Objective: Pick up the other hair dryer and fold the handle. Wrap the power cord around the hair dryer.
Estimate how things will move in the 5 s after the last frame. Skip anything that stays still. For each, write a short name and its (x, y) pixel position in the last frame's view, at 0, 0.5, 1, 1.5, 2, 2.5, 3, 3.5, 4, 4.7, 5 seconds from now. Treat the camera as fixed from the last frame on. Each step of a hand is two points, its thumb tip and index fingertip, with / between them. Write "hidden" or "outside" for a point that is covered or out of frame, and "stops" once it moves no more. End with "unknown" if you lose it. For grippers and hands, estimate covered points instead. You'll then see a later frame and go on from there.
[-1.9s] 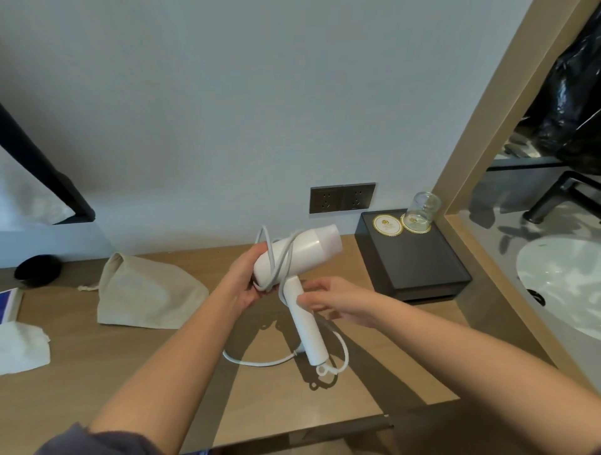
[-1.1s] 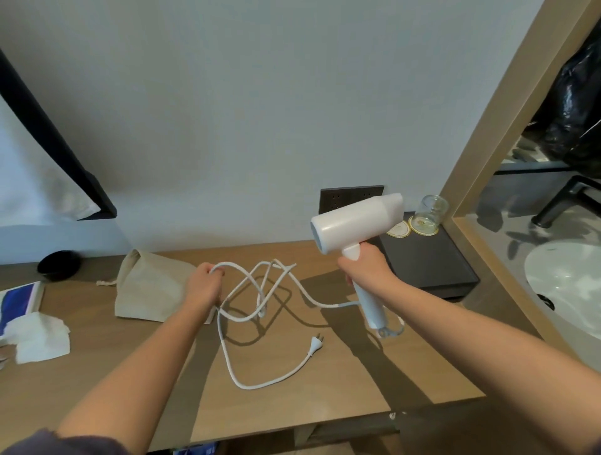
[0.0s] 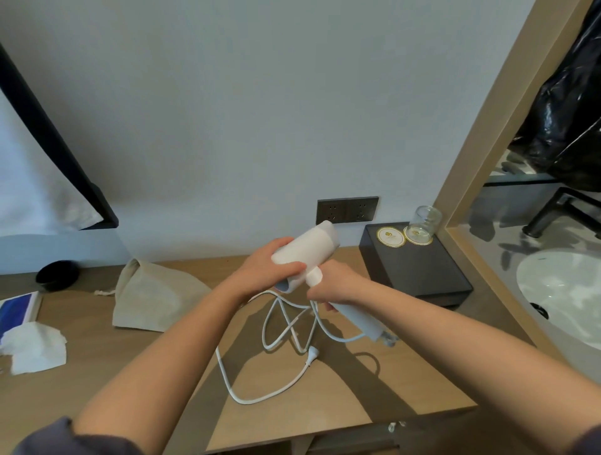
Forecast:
white folding hair dryer with cord: (306, 258) (282, 282) (287, 289) (295, 296) (296, 267) (293, 264) (318, 249) (312, 299) (312, 326) (303, 310) (314, 315)
left hand: (305, 264)/(297, 242) (276, 279)/(283, 264) (272, 286)/(286, 274) (285, 289)/(293, 282) (287, 239)/(287, 243) (274, 236)/(284, 244) (297, 317)/(285, 325) (293, 303)/(261, 297) (285, 286)/(256, 280) (277, 285)/(286, 287) (267, 269)/(273, 285)
right hand: (313, 294)/(312, 288) (328, 295)/(326, 280) (316, 308)/(322, 284) (318, 314)/(321, 291) (320, 252)/(312, 269) (315, 256)/(310, 267) (335, 245)/(334, 253) (319, 302)/(326, 289) (330, 340)/(335, 311) (334, 319)/(336, 304) (347, 322)/(341, 306)

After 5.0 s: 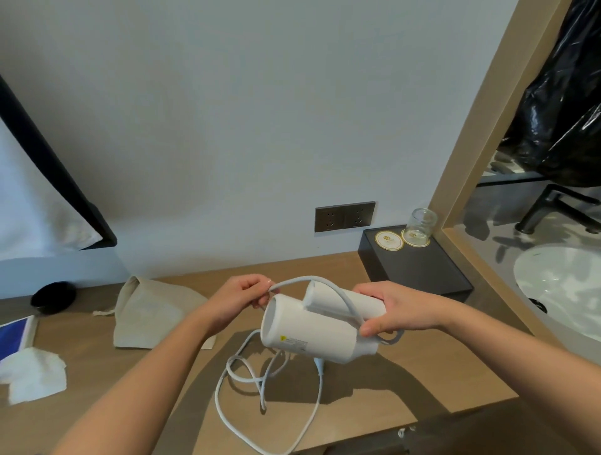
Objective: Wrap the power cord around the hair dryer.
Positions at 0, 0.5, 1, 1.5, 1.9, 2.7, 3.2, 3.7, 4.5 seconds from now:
white folding hair dryer with cord: (321, 324) (326, 308) (325, 295) (316, 269) (321, 266) (327, 277) (301, 331) (294, 324) (304, 292)
left hand: (271, 280)/(278, 296) (253, 274)/(248, 302) (251, 275)/(247, 297) (259, 287)/(257, 306) (253, 293)/(241, 313) (277, 302)/(258, 306) (287, 281)/(248, 273) (272, 266)/(266, 276) (266, 301)/(275, 290)
right hand: (356, 329)/(348, 313) (360, 318)/(346, 304) (354, 305)/(345, 293) (343, 287)/(331, 278) (342, 281)/(337, 276) (337, 287)/(347, 268) (331, 323)/(323, 310) (334, 327)/(303, 287) (339, 311)/(326, 264)

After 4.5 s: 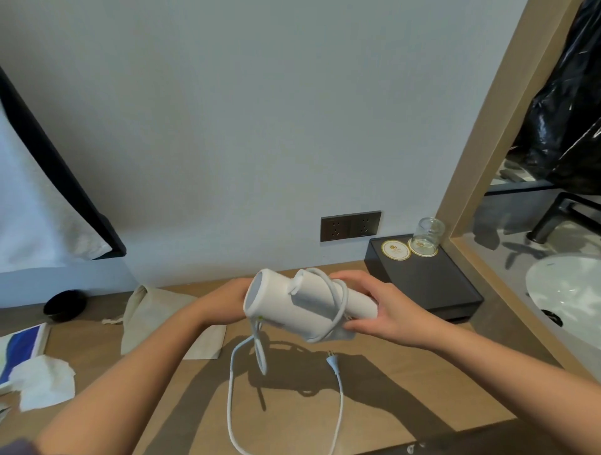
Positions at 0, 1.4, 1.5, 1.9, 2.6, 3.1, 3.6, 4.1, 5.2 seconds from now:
white folding hair dryer with cord: (308, 304) (352, 239) (350, 247) (346, 254) (304, 328) (304, 332) (281, 303) (294, 295) (289, 266)
left hand: (270, 313)/(279, 302) (202, 339)/(207, 345) (202, 328)/(201, 337) (214, 299)/(200, 315) (249, 239)/(227, 239) (272, 221)/(248, 221) (244, 241)/(240, 255) (212, 262)/(216, 274) (218, 282)/(196, 302)
right hand: (343, 324)/(329, 276) (364, 261)/(374, 239) (363, 264)/(372, 244) (358, 267)/(369, 243) (332, 308)/(307, 294) (331, 309)/(305, 295) (325, 289)/(286, 269) (332, 296)/(306, 273) (323, 285)/(307, 244)

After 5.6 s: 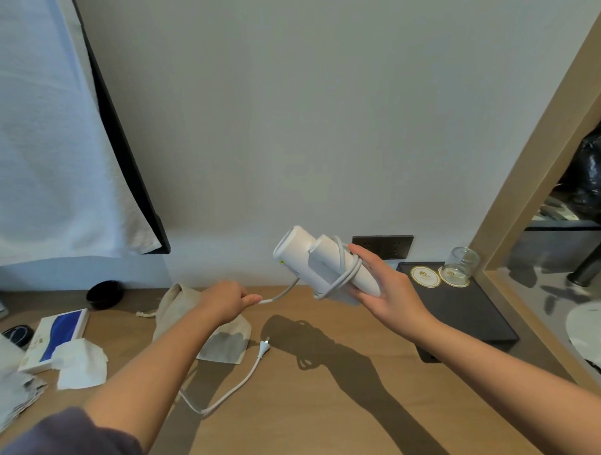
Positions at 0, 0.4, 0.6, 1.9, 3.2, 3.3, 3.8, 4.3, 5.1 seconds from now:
white folding hair dryer with cord: (324, 267) (341, 255) (348, 256) (312, 340) (321, 305) (323, 305) (316, 319) (332, 261) (319, 329)
left hand: (260, 294)/(236, 307) (268, 309)/(266, 322) (273, 308)/(266, 320) (298, 266)/(279, 265) (257, 286)/(255, 295) (259, 286)/(254, 297) (237, 281)/(231, 300) (233, 301)/(234, 314) (297, 283)/(280, 284)
right hand: (347, 288)/(349, 246) (358, 278)/(366, 235) (362, 274)/(372, 237) (357, 332)/(317, 301) (365, 319)/(352, 274) (366, 320)/(353, 274) (366, 314)/(352, 289) (362, 292)/(369, 244) (339, 330)/(326, 296)

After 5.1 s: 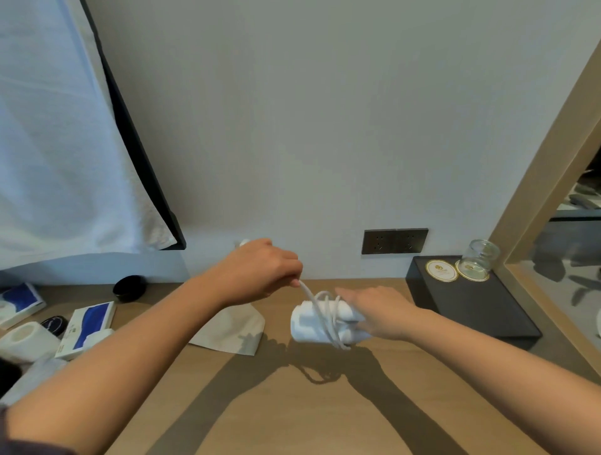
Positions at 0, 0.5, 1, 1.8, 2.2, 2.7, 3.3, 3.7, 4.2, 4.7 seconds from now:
white folding hair dryer with cord: (327, 322) (297, 345) (309, 319) (316, 257) (320, 257) (310, 262) (303, 261) (309, 259) (314, 260) (318, 263)
left hand: (303, 276)/(287, 278) (301, 265)/(293, 267) (271, 262)/(282, 265) (312, 244)/(303, 241) (315, 244)/(306, 240) (301, 246)/(304, 248) (295, 245)/(297, 246) (301, 244)/(302, 243) (305, 243)/(309, 247) (311, 246)/(318, 250)
right hand: (348, 323)/(335, 290) (328, 353)/(313, 276) (338, 330)/(330, 290) (332, 266)/(339, 264) (339, 265)/(340, 264) (344, 298)/(342, 299) (359, 269)/(355, 281) (360, 276)/(353, 285) (362, 275)/(351, 282) (355, 281)/(346, 287)

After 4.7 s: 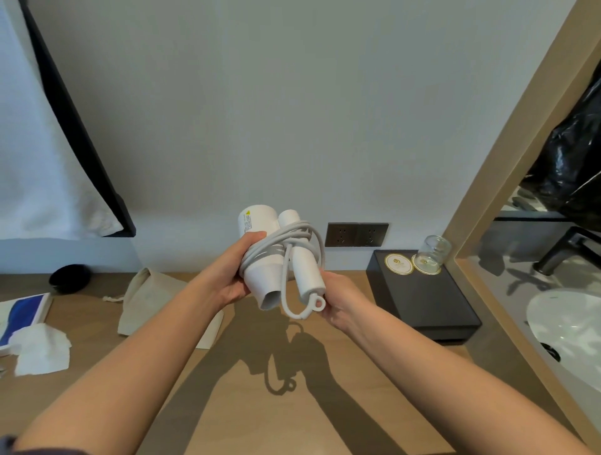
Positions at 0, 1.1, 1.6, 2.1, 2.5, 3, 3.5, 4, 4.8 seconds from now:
white folding hair dryer with cord: (277, 255) (270, 257) (268, 257) (272, 261) (272, 262) (272, 268) (261, 266) (274, 293) (307, 318)
left hand: (270, 237)/(277, 241) (260, 245)/(261, 243) (259, 242)/(258, 244) (270, 244)/(270, 246) (272, 246)/(271, 247) (273, 252)/(273, 252) (255, 251)/(252, 254) (269, 280)/(266, 283) (304, 305)/(290, 310)
right hand: (314, 274)/(305, 279) (312, 277)/(296, 283) (299, 301)/(300, 249) (305, 295)/(303, 252) (300, 296)/(297, 279) (304, 289)/(295, 292) (300, 291)/(299, 290) (298, 290)/(298, 286) (325, 324)/(326, 325)

